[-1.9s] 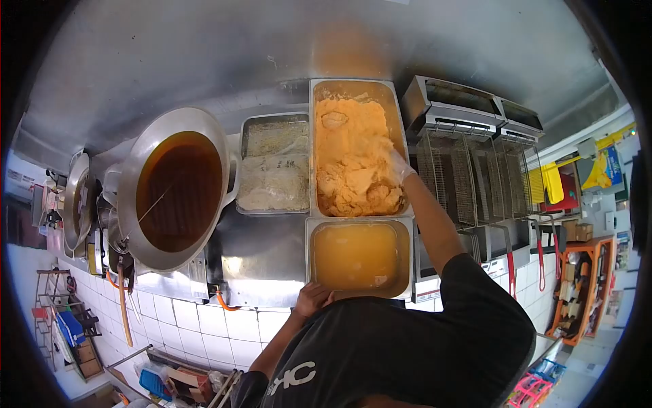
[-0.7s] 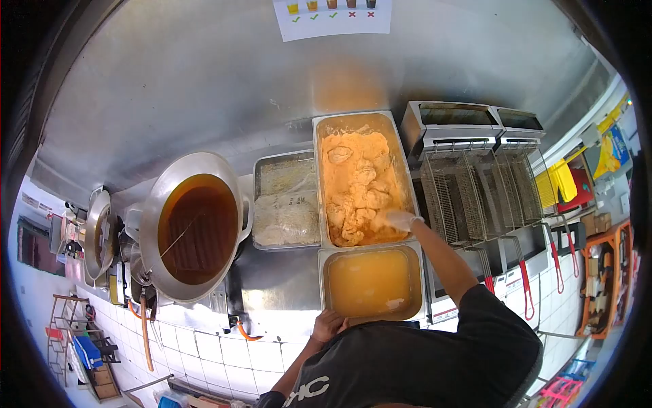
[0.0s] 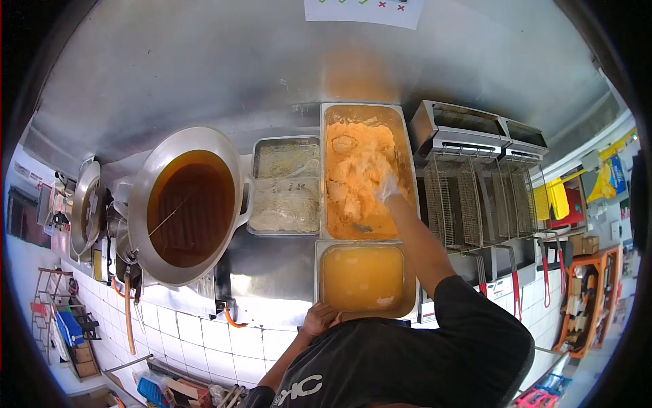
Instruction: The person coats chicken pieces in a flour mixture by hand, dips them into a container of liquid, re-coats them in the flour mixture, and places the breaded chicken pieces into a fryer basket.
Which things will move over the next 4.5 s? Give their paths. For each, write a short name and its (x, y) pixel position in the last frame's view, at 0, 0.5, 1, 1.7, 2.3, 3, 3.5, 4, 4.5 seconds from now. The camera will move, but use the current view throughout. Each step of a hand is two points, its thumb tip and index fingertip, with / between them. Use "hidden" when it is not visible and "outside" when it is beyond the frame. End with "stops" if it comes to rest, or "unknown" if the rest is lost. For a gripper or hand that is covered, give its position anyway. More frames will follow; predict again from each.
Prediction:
heap of flour-coated chicken pieces: (363, 178) (367, 170) (365, 149) (368, 168) (364, 176) (368, 171) (371, 175) (369, 181) (369, 182)
right hand: (378, 164)/(367, 163) (335, 214)/(337, 216) (346, 151)/(348, 153) (345, 215)/(345, 211) (361, 219)/(366, 217) (340, 210)/(341, 195) (343, 228)/(345, 227) (388, 225)/(390, 223) (383, 220)/(387, 217)

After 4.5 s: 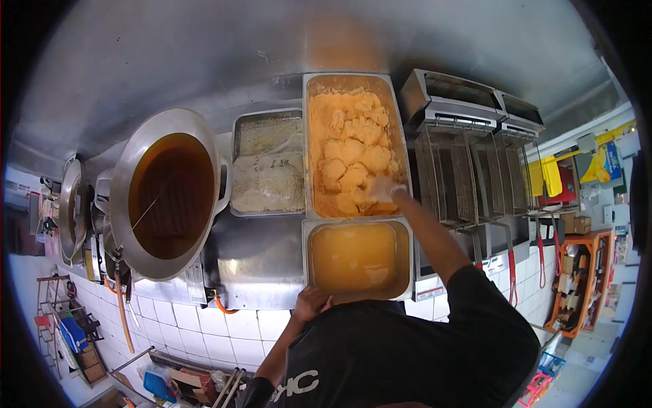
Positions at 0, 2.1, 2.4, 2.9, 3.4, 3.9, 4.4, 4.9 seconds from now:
heap of flour-coated chicken pieces: (357, 155) (360, 151) (353, 162) (347, 152) (343, 155) (347, 163) (352, 168) (347, 171)
right hand: (372, 194)/(377, 191) (344, 188)/(341, 183) (370, 157)/(376, 152) (352, 196)/(358, 194) (355, 117)/(358, 119) (356, 176)/(360, 168) (363, 158)/(365, 151) (356, 141)/(359, 142)

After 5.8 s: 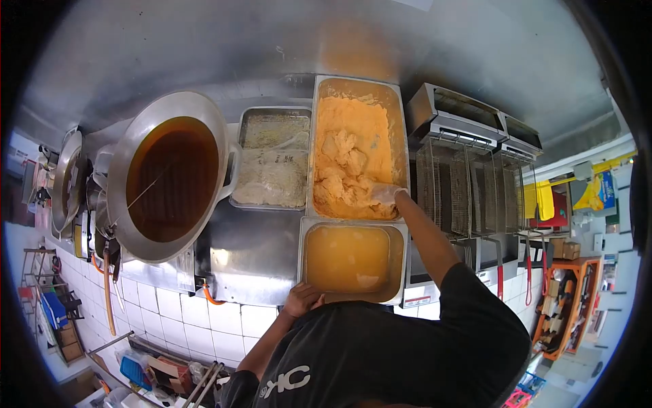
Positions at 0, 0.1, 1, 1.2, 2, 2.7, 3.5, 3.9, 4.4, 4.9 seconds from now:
heap of flour-coated chicken pieces: (344, 173) (345, 174) (344, 170) (350, 162) (343, 155) (349, 147) (352, 143) (353, 157) (349, 163) (355, 169)
right hand: (377, 200)/(379, 200) (376, 202)/(378, 203) (344, 194)/(343, 194) (364, 139)/(349, 146) (339, 163)/(327, 157) (323, 164)/(318, 166) (332, 168)/(335, 165) (353, 172)/(355, 173) (348, 192)/(357, 191) (367, 177)/(370, 172)

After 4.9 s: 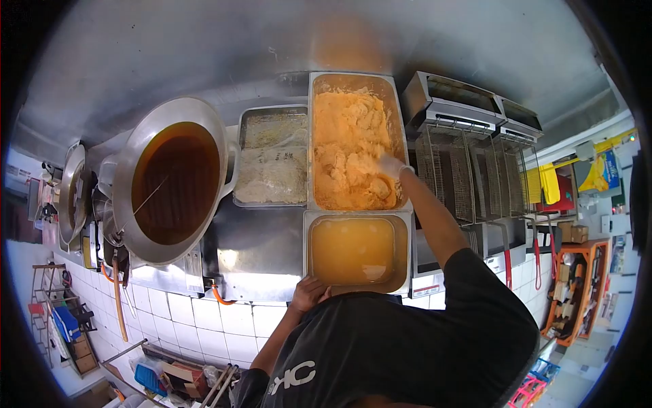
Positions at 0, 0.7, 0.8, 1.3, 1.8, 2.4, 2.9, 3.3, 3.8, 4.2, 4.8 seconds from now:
heap of flour-coated chicken pieces: (354, 161) (357, 152) (353, 147) (350, 151) (353, 151) (350, 153) (349, 148) (350, 152) (347, 163) stops
right hand: (367, 169)/(370, 163) (363, 164)/(356, 168) (361, 185)/(360, 186) (340, 165)/(332, 168) (354, 198)/(361, 199) (347, 207)/(347, 197) (326, 182)/(331, 180) (342, 192)/(345, 191) (363, 182)/(369, 184) (379, 176)/(381, 178) (357, 156)/(360, 154)

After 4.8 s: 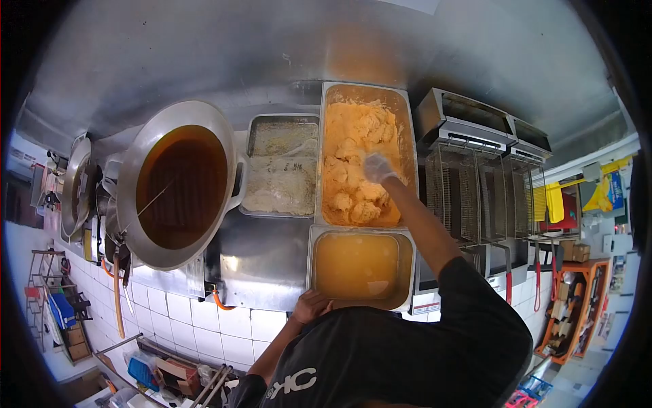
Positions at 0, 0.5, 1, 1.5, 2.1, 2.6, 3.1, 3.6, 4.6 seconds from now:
heap of flour-coated chicken pieces: (357, 178) (356, 173) (357, 177) (360, 182) (362, 176) (354, 170) (356, 182) (357, 195) (358, 186)
right hand: (367, 170)/(370, 169) (349, 189)/(354, 190) (345, 183)/(347, 182) (364, 128)/(368, 130) (368, 156)/(366, 143) (381, 190)/(384, 193) (370, 132)/(373, 131) (364, 180)/(369, 181) (379, 186)/(375, 187)

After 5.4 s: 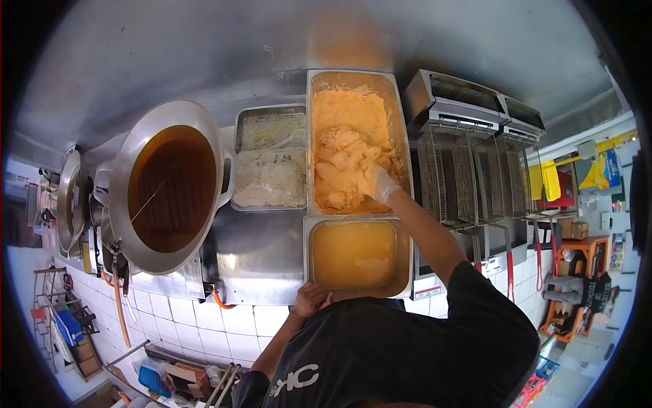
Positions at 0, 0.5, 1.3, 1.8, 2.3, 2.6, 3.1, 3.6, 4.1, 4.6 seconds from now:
flour-coated chicken piece: hidden hidden hidden hidden hidden hidden (347, 143) (348, 143) (365, 134) (376, 137)
heap of flour-coated chicken pieces: (348, 168) (348, 167) (343, 156) (343, 156) (345, 161) stops
right hand: (363, 162)/(352, 164) (352, 200)/(352, 204) (348, 162)/(351, 158) (349, 145)/(355, 148) (356, 157)/(360, 156) (357, 148)/(358, 148) (350, 154)/(347, 149) (355, 139)/(348, 139) (363, 134)/(362, 138) (383, 127)/(379, 130)

